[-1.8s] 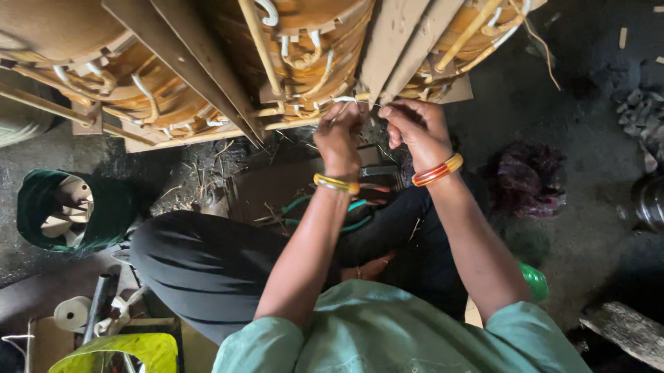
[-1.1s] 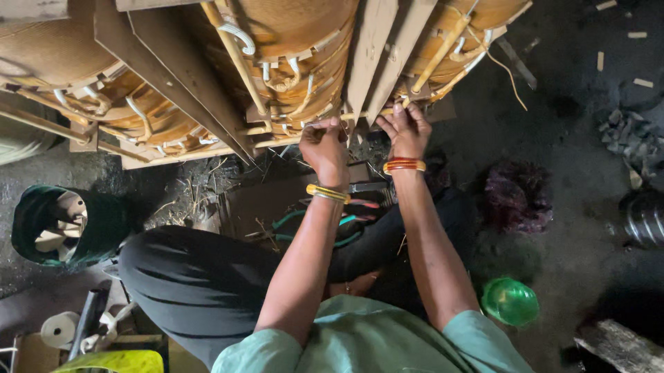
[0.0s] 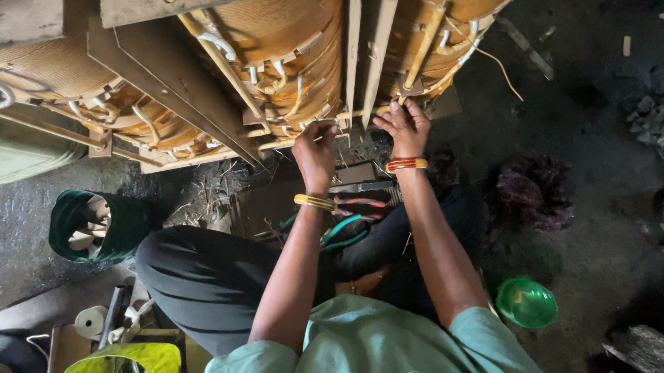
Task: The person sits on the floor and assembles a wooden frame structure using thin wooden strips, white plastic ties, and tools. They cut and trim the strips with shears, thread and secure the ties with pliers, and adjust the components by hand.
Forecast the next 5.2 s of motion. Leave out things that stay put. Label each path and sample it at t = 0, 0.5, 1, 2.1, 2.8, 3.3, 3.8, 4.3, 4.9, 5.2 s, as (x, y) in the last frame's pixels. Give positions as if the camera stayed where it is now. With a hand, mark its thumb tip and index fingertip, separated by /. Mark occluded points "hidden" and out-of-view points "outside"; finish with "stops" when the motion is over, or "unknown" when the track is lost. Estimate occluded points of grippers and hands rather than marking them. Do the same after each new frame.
left hand: (334, 125)/(330, 121) (329, 122)/(328, 118) (339, 119)/(335, 117) (333, 108)/(340, 120) (339, 113)/(343, 114) (335, 105)/(334, 106) (341, 123)/(328, 123) (339, 113)/(342, 116) (332, 103)/(338, 113) (342, 117)/(344, 128)

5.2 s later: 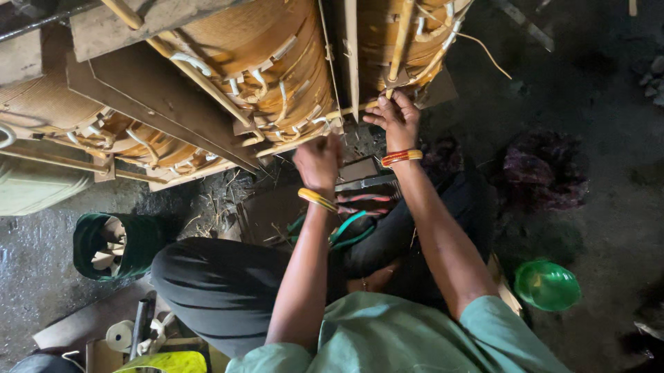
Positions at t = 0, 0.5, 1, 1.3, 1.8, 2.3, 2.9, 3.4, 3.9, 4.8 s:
left hand: (334, 115)/(337, 126) (330, 115)/(327, 118) (335, 117)/(326, 112) (322, 105)/(330, 114) (332, 125)/(321, 125) (330, 113)/(335, 117) (322, 107)/(331, 113) (331, 128)/(318, 127) (327, 113)/(332, 118) (334, 118)/(337, 136)

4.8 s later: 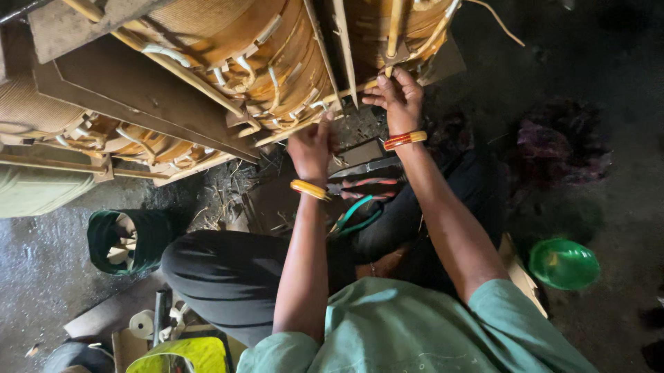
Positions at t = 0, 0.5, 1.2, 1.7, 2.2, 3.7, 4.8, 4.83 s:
teal-handled long-nose pliers: (353, 218) (353, 218) (344, 204) (350, 151) (356, 132) (330, 187) (351, 156) (349, 156)
left hand: (332, 100)/(336, 119) (328, 102)/(324, 105) (316, 110)/(328, 105) (301, 176)/(299, 176) (319, 199)/(310, 191) (314, 195)/(313, 188) (331, 109)/(339, 110) (330, 111)/(339, 112)

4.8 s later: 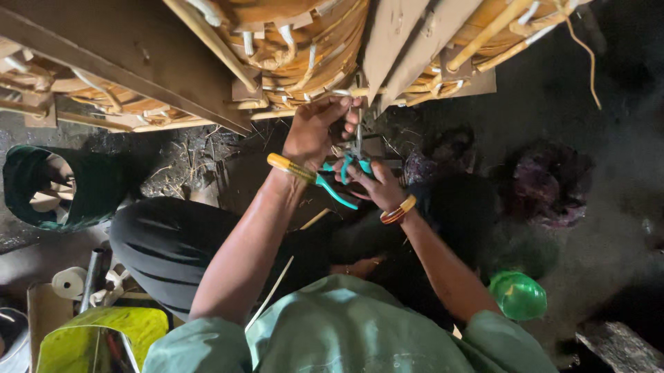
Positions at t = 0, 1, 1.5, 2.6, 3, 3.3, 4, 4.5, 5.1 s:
teal-handled long-nose pliers: (357, 157) (353, 142) (381, 132) (400, 117) (400, 116) (400, 112) (395, 127) (415, 121) (416, 122)
white-sleeved tie wire: (343, 92) (345, 97) (340, 93) (195, 113) stops
left hand: (346, 100)/(355, 103) (356, 122)/(356, 109) (367, 116)/(369, 104) (362, 94)/(371, 87) (365, 94)/(376, 87) (363, 94)/(374, 87) (362, 93)/(373, 84) (371, 91)/(381, 80) (374, 97)/(382, 85)
right hand: (347, 165)/(337, 160) (336, 145)/(331, 142) (372, 139)/(375, 158) (396, 132)/(402, 142) (391, 129)/(410, 144) (391, 126)/(416, 141) (390, 140)/(412, 149) (409, 138)/(428, 149) (410, 138)/(425, 148)

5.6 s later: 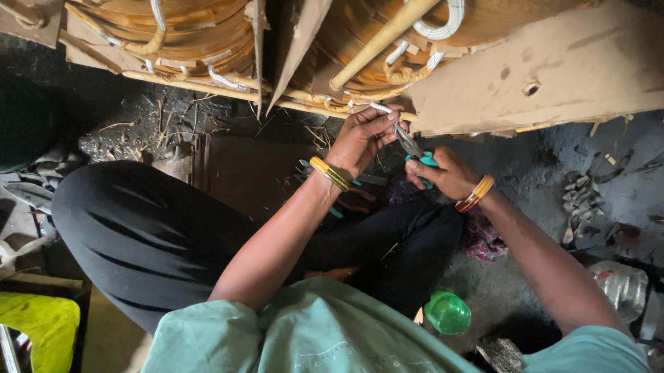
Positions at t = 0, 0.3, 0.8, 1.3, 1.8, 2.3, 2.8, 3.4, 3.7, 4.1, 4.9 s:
teal-handled long-nose pliers: (417, 154) (416, 152) (417, 151) (420, 155) (434, 159) (416, 150) (423, 152) (405, 172) (403, 152) (402, 148) (401, 159)
left hand: (392, 117)/(399, 109) (392, 116)/(400, 108) (391, 117)/(399, 109) (391, 120)/(399, 111) (390, 120)/(397, 110) (389, 114)/(398, 109) (391, 118)/(396, 111) (383, 104)/(396, 104) (385, 93)/(397, 94) (387, 97)/(399, 98) (372, 109)/(379, 104)
right hand: (408, 163)/(418, 180) (408, 166)/(415, 180) (411, 167)/(409, 171) (412, 169)/(424, 182) (432, 163)/(426, 188) (418, 163)/(431, 144) (413, 156)/(434, 141) (399, 176)/(384, 175) (396, 155)/(381, 163) (397, 151)/(383, 156) (387, 172)/(387, 174)

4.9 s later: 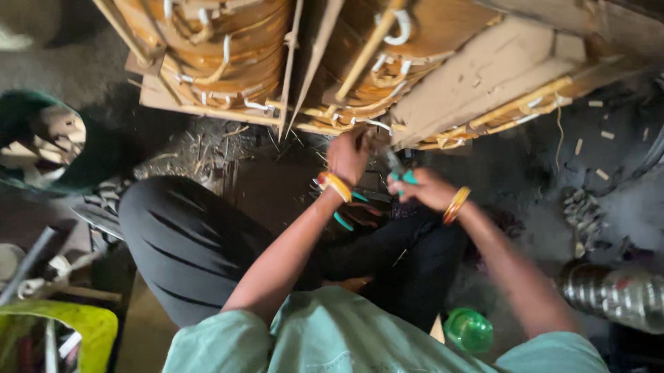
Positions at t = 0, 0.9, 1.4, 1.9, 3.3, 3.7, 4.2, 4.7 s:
teal-handled long-nose pliers: (399, 174) (390, 237) stops
long thin paper-wrapped wire: (560, 133) (560, 133) hidden hidden (493, 124) (485, 124) (476, 140) (478, 158)
left hand: (370, 133)/(376, 130) (370, 124)/(380, 116) (361, 147)/(353, 149) (461, 153)/(465, 148) (484, 157)/(492, 138) (482, 157)/(490, 157) (474, 179)/(481, 187) (447, 221)/(452, 238)
right hand: (389, 185)/(390, 189) (452, 119)/(454, 108) (531, 162)/(528, 147) (405, 187)/(400, 183) (529, 146)/(526, 127) (516, 161)/(513, 136) (503, 182)/(501, 166) (505, 249)/(504, 241)

